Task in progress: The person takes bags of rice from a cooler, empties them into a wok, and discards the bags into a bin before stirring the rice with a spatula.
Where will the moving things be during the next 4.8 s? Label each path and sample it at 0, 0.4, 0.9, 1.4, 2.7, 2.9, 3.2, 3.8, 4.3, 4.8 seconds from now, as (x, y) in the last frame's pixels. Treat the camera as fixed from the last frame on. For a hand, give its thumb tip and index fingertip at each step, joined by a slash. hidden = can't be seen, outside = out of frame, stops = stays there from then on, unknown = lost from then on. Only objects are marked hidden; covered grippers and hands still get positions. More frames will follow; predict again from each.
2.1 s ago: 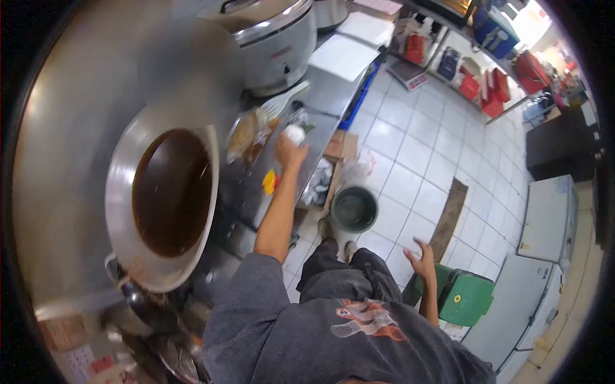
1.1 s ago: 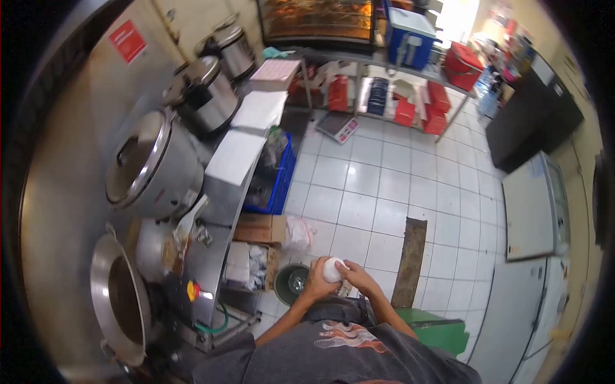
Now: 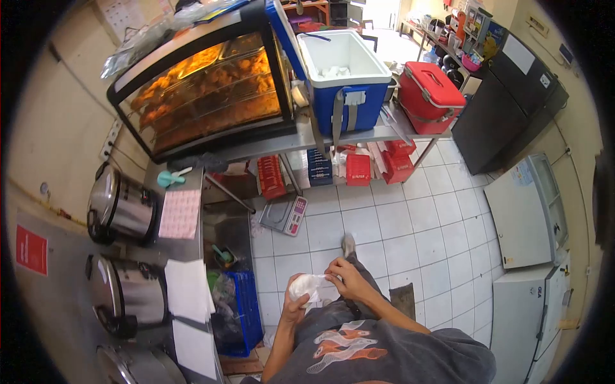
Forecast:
white wrapped bag of rice: (305, 288) (294, 172) (292, 115) (289, 118) (301, 139) (302, 142) (306, 123) (330, 90) (327, 101) (325, 125)
white wrapped bag of rice: (326, 73) (326, 73) (326, 73) (326, 73) (324, 73) (323, 56) (328, 48) (326, 69) (321, 95) (316, 120)
white wrapped bag of rice: (334, 71) (334, 71) (334, 71) (334, 71) (334, 71) (334, 71) (334, 71) (334, 71) (325, 76) (324, 80)
left hand: (308, 295)/(303, 277) (292, 180)/(289, 181) (288, 112)/(288, 115) (277, 123)/(281, 124) (293, 135)/(290, 140) (295, 138)/(289, 143) (308, 117)/(298, 123) (320, 84)/(321, 90) (316, 98)/(318, 104) (312, 125)/(310, 132)
right hand: (329, 278)/(329, 274) (310, 156)/(309, 157) (300, 115)/(295, 118) (311, 113)/(295, 104) (321, 76)/(319, 77) (321, 51)/(317, 59) (326, 42)/(321, 52) (329, 65)/(317, 58) (323, 72)/(331, 68) (320, 84)/(319, 74)

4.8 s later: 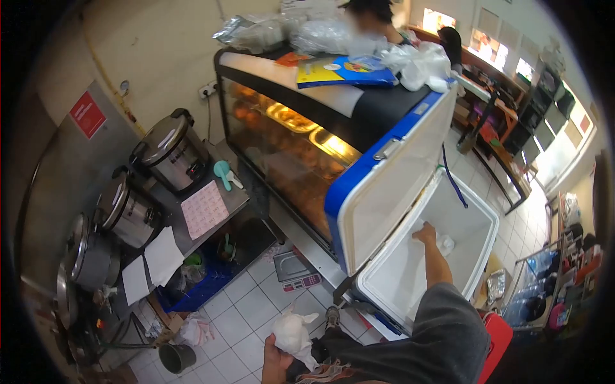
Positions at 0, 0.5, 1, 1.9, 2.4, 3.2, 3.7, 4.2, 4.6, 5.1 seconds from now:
white wrapped bag of rice: (293, 339) (252, 368) outside outside outside (91, 380) (86, 366) (84, 359) (85, 351) (87, 344)
white wrapped bag of rice: (291, 329) (260, 355) outside outside outside (99, 380) (95, 365) (94, 360) (96, 352) (98, 346)
white wrapped bag of rice: (423, 233) (427, 264) (232, 376) (118, 383) (107, 378) (88, 361) (90, 340) (90, 342) (103, 320) (102, 316)
left hand: (271, 335)/(288, 320) (232, 367)/(248, 349) outside outside outside (88, 380)/(91, 377) (83, 363)/(86, 362) (80, 356)/(84, 355) (80, 346)/(86, 346) (83, 342)/(84, 339)
right hand: (414, 235)/(427, 222) (424, 262)/(425, 247) (220, 380)/(218, 369) (111, 382)/(113, 383) (100, 378)/(103, 378) (83, 362)/(84, 358) (86, 344)/(83, 338) (84, 343)/(86, 340) (95, 323)/(94, 319) (86, 343)/(88, 341)

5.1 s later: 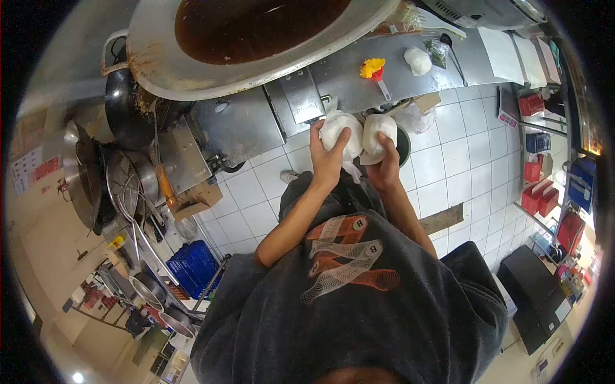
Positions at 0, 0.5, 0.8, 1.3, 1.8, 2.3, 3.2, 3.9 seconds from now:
white wrapped bag of rice: (379, 135) (432, 163) (440, 155) (330, 161) (189, 236) (112, 199) (110, 138) (83, 149)
white wrapped bag of rice: (341, 133) (400, 82) (406, 59) (394, 58) stops
left hand: (348, 131)/(331, 121) (417, 76)/(399, 67) (441, 64)/(415, 42) (305, 141)/(317, 132) (176, 234)/(176, 222) (100, 210)/(102, 193) (104, 140)/(103, 148) (62, 144)/(61, 142)
right hand: (380, 134)/(370, 124) (435, 163)/(431, 152) (437, 155)/(438, 151) (338, 172)/(346, 151) (194, 245)/(191, 221) (111, 198)/(117, 184) (111, 133)/(116, 120) (70, 141)/(63, 128)

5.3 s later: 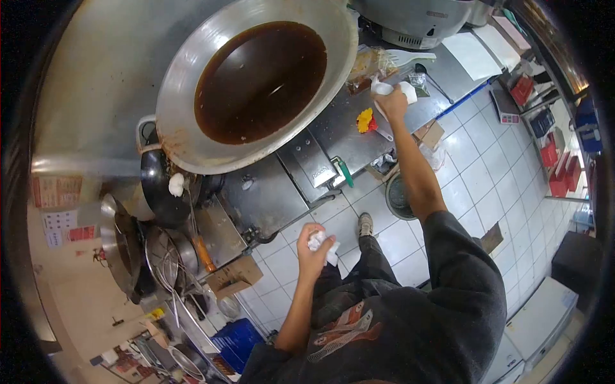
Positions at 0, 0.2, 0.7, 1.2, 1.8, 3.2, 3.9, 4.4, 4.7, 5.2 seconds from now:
white wrapped bag of rice: (323, 246) (322, 231) (156, 254) (140, 206) (114, 251) (184, 295) (176, 294) (136, 226) (137, 213) (111, 252)
white wrapped bag of rice: (384, 92) (367, 128) (157, 239) (145, 199) (125, 262) (205, 313) (180, 296) (149, 229) (150, 218) (122, 248)
white wrapped bag of rice: (407, 92) (407, 92) (407, 92) (407, 92) (407, 92) (250, 246) (206, 249) (165, 188) (168, 185) (165, 181)
left hand: (332, 234)/(324, 236) (327, 217)/(325, 203) (151, 243)/(156, 239) (138, 204)/(139, 200) (117, 248)/(115, 241) (186, 290)/(183, 285) (163, 282)/(168, 275) (136, 222)/(137, 218) (138, 211)/(136, 209) (112, 245)/(110, 246)
right hand: (373, 95)/(392, 89) (363, 136)/(376, 123) (146, 231)/(149, 222) (142, 186)/(144, 185) (248, 220)/(250, 220) (203, 272)/(204, 266) (177, 277)/(167, 262) (138, 209)/(141, 203) (142, 199)/(144, 194) (135, 201)/(135, 196)

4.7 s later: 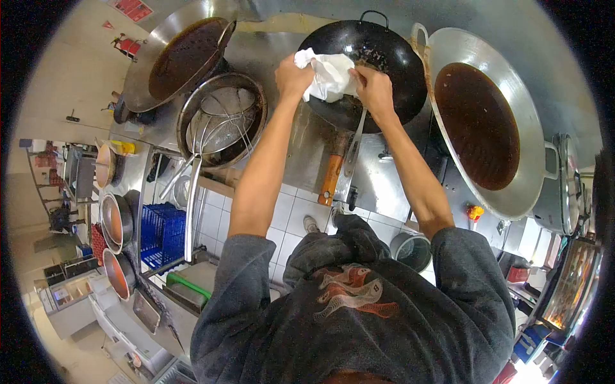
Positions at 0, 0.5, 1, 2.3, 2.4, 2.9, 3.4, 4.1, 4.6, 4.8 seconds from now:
white wrapped bag of rice: (304, 60) (233, 54) (185, 109) (383, 350) (385, 355) (371, 340) hidden hidden hidden hidden
white wrapped bag of rice: (315, 84) (263, 71) (220, 120) (376, 350) (382, 355) (369, 340) hidden hidden hidden hidden
white wrapped bag of rice: (333, 73) (328, 64) (330, 57) (376, 318) (380, 324) (368, 325) hidden hidden hidden hidden
green bin lid: hidden hidden hidden outside outside (352, 378) outside hidden hidden hidden
left hand: (313, 62)/(306, 55) (254, 51)/(242, 47) (199, 105)/(192, 101) (385, 354)/(386, 350) (390, 363)/(383, 363) (380, 342)/(375, 339) (364, 360)/(358, 358) (299, 243)/(300, 243) (337, 200)/(337, 204) (334, 202)/(336, 207)
right hand: (352, 69)/(355, 66) (326, 52)/(330, 48) (325, 32)/(329, 29) (386, 354)/(392, 342) (382, 355)/(387, 355) (340, 365)/(336, 360) outside/(330, 379) (363, 268)/(368, 256) (344, 161)/(364, 157) (345, 160)/(369, 146)

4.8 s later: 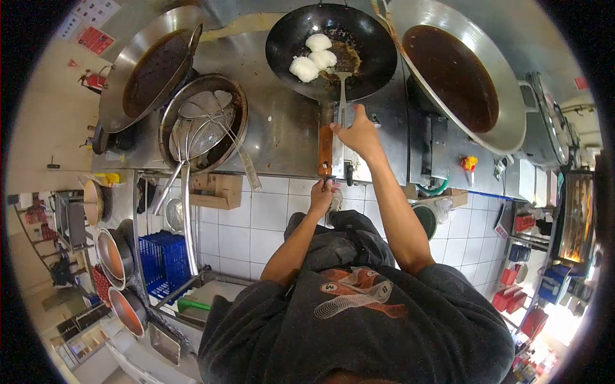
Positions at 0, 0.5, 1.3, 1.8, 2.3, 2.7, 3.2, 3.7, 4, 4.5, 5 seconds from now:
metal spatula: (342, 98) (361, 76) (341, 73) (350, 77) (368, 64) (352, 82) (355, 81) (341, 40) (345, 52) (345, 64) (340, 49)
left hand: (331, 179)/(334, 184) (332, 183)/(336, 184) (344, 141)/(337, 150) (340, 148)/(333, 151) (330, 150)/(323, 151) (335, 152)/(329, 151) (333, 153)/(326, 154) (333, 153)/(329, 154) (332, 154)/(328, 154) (331, 150)/(328, 152) (332, 149)/(326, 150)
right hand: (336, 127)/(355, 110) (372, 90)/(372, 85) (347, 81)/(347, 80) (366, 90)/(368, 90) (384, 81)/(384, 83) (365, 92)/(362, 88) (368, 86)/(373, 87) (352, 55)/(357, 55) (360, 49)/(366, 48) (353, 67)/(355, 68) (356, 49)/(360, 47)

